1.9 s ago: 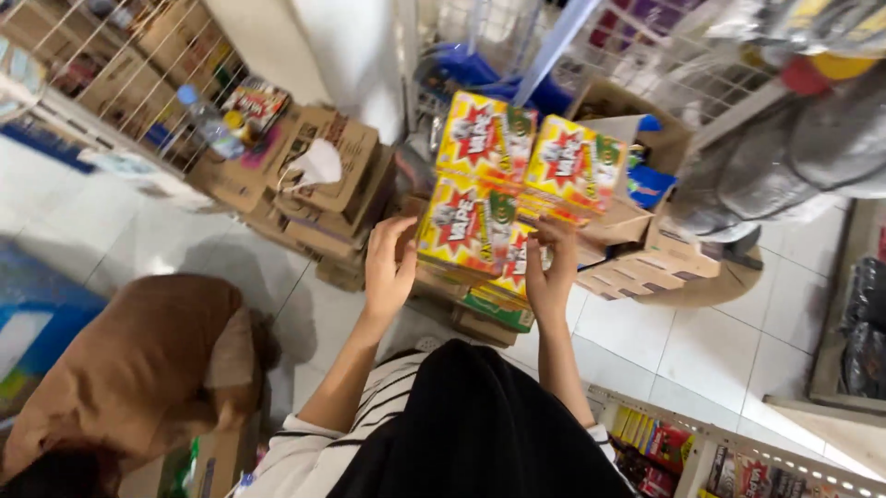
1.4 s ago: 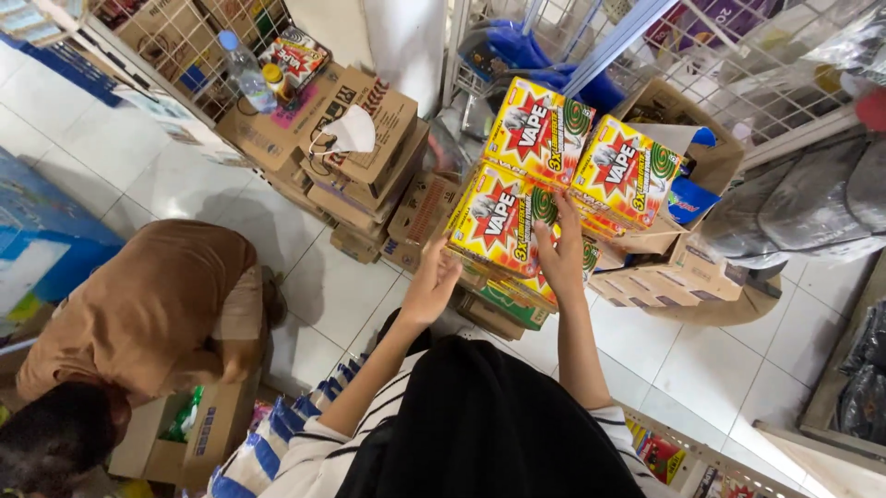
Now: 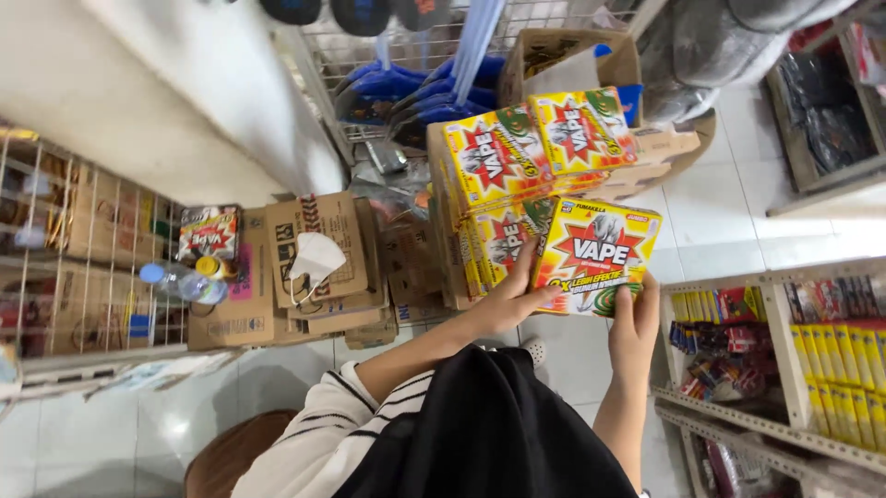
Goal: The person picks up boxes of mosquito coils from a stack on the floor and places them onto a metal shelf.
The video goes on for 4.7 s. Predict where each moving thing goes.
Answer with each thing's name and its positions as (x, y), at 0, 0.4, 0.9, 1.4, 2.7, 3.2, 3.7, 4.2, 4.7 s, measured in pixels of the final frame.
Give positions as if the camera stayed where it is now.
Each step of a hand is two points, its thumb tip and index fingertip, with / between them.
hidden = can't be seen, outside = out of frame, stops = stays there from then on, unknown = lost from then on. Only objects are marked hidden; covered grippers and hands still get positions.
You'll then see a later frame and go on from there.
yellow VAPE mosquito coil box: (597, 257) (661, 286) (728, 294) (858, 287) outside hidden hidden hidden hidden
left hand: (558, 290)/(540, 235) (606, 316)/(608, 262) (673, 320)/(666, 271) (804, 303)/(786, 258) outside outside outside outside (757, 323)/(763, 302)
right hand: (623, 287)/(635, 263) (589, 318)/(619, 277) (708, 316)/(758, 283) outside outside outside outside outside (874, 252)/(885, 239)

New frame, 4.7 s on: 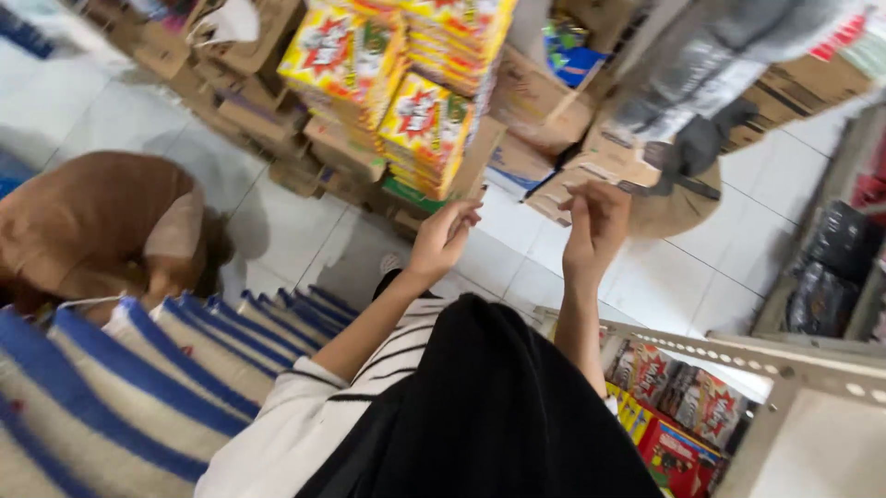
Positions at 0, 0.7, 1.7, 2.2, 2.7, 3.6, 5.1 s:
yellow VAPE mosquito coil box: (421, 118) (416, 122) (429, 150) (416, 126) (425, 103) (706, 300) hidden
left hand: (465, 226)/(476, 206) (376, 170)/(380, 159) (426, 183)/(408, 169) (407, 163)/(390, 145) (384, 130)/(379, 106) (650, 257)/(691, 239) outside
right hand: (578, 199)/(588, 185) (425, 121)/(428, 99) (450, 147)/(439, 116) (419, 118)/(403, 59) (459, 65)/(459, 22) (644, 307)/(728, 321) outside

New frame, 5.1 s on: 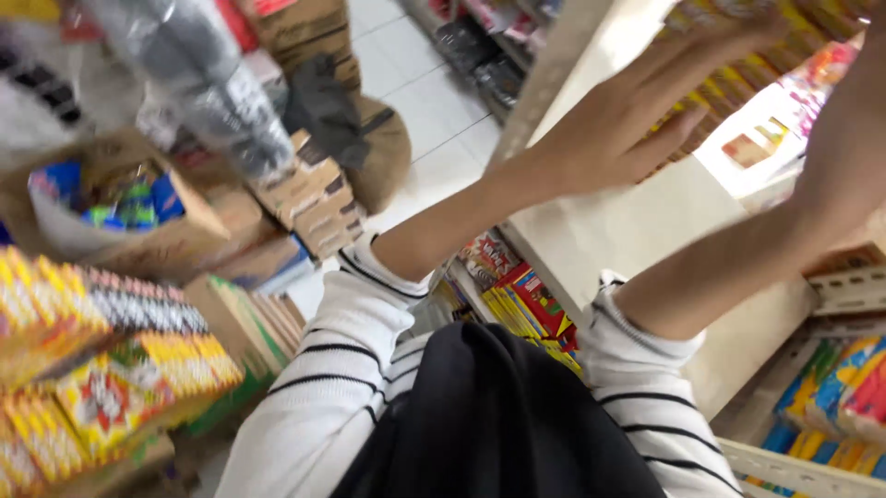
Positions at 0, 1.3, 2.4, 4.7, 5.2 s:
yellow VAPE mosquito coil box: (111, 397) (132, 382) (181, 331) hidden hidden
left hand: (664, 121)/(706, 62) (173, 450)/(181, 437) (146, 402)/(133, 367) unknown
right hand: outside (123, 403)/(96, 374) (181, 336)/(194, 324) unknown

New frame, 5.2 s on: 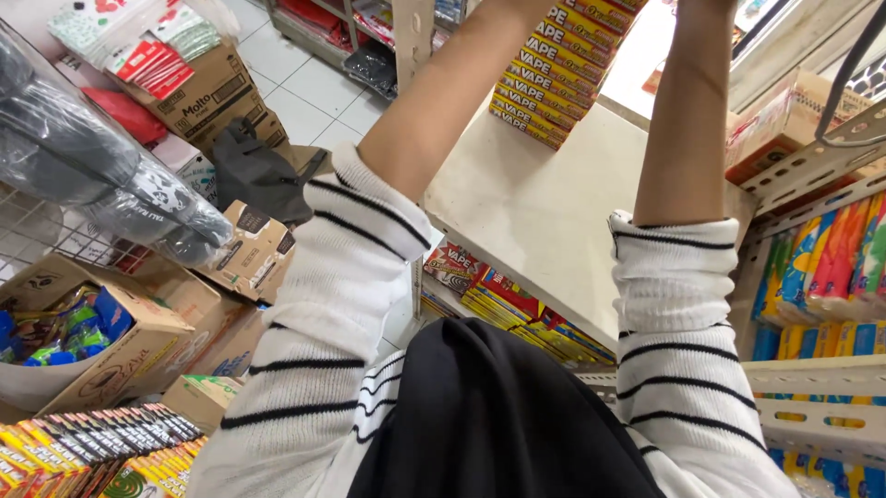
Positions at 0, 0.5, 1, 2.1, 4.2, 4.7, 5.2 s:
yellow VAPE mosquito coil box: (131, 486) (131, 486) (131, 486) (221, 463) hidden hidden hidden

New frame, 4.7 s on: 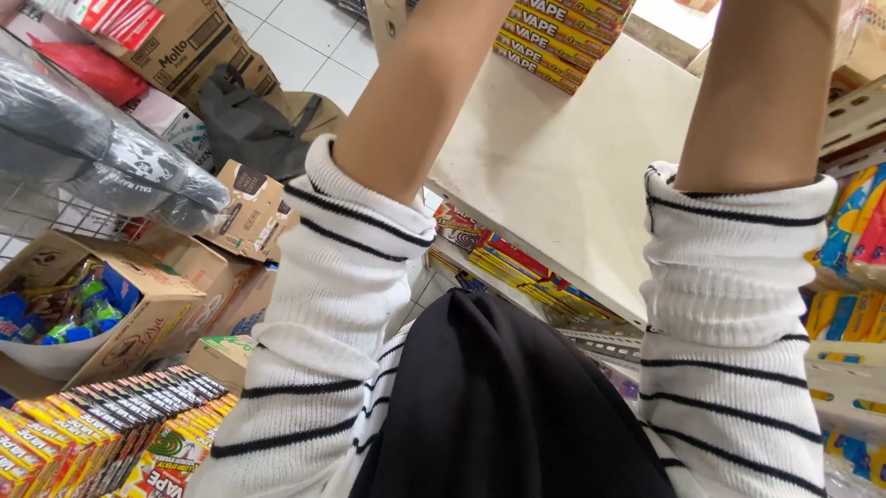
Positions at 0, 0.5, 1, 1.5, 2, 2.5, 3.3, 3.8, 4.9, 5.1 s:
yellow VAPE mosquito coil box: (173, 465) (173, 465) (173, 465) (173, 465) (232, 449) (208, 409) (335, 338) (528, 210) (643, 56) (643, 56)

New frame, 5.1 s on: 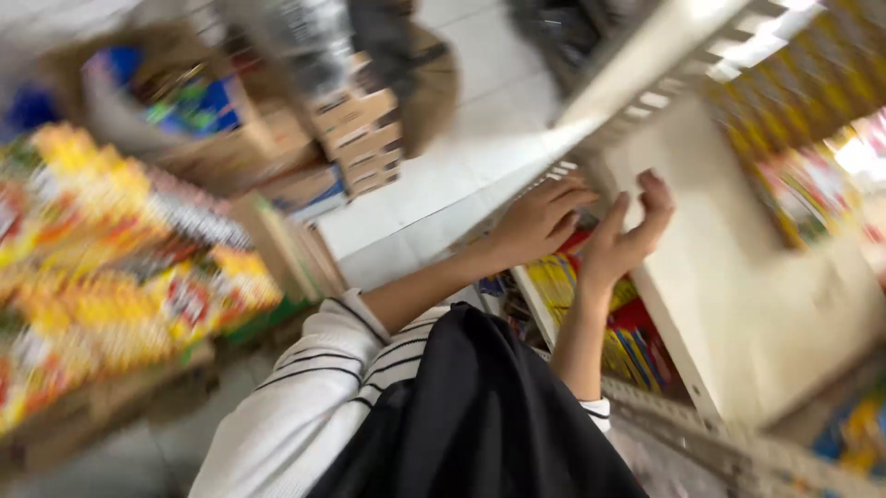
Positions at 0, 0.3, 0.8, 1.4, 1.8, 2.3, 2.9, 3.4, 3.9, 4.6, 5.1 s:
yellow VAPE mosquito coil box: (198, 295) (198, 295) (207, 303) (231, 310) (257, 284) (301, 263) (471, 248) (773, 252) (860, 206) (875, 194) (863, 202)
left hand: (573, 218)/(591, 198) (317, 258)/(312, 235) (235, 347)/(207, 335) (231, 338)/(239, 333) (243, 319)/(227, 298) (292, 294)/(276, 251) (429, 266)/(428, 219) (675, 229)/(697, 182) (764, 199)/(793, 167) (759, 215)/(805, 190) (454, 234)/(464, 218)
right hand: (627, 195)/(645, 178) (313, 201)/(298, 188) (199, 304)/(186, 270) (240, 305)/(258, 271) (279, 288)/(300, 266) (303, 267)/(318, 222) (533, 296)/(561, 262) (681, 305)/(744, 288) (818, 245)/(831, 229) (811, 219)/(852, 208) (564, 244)/(566, 226)

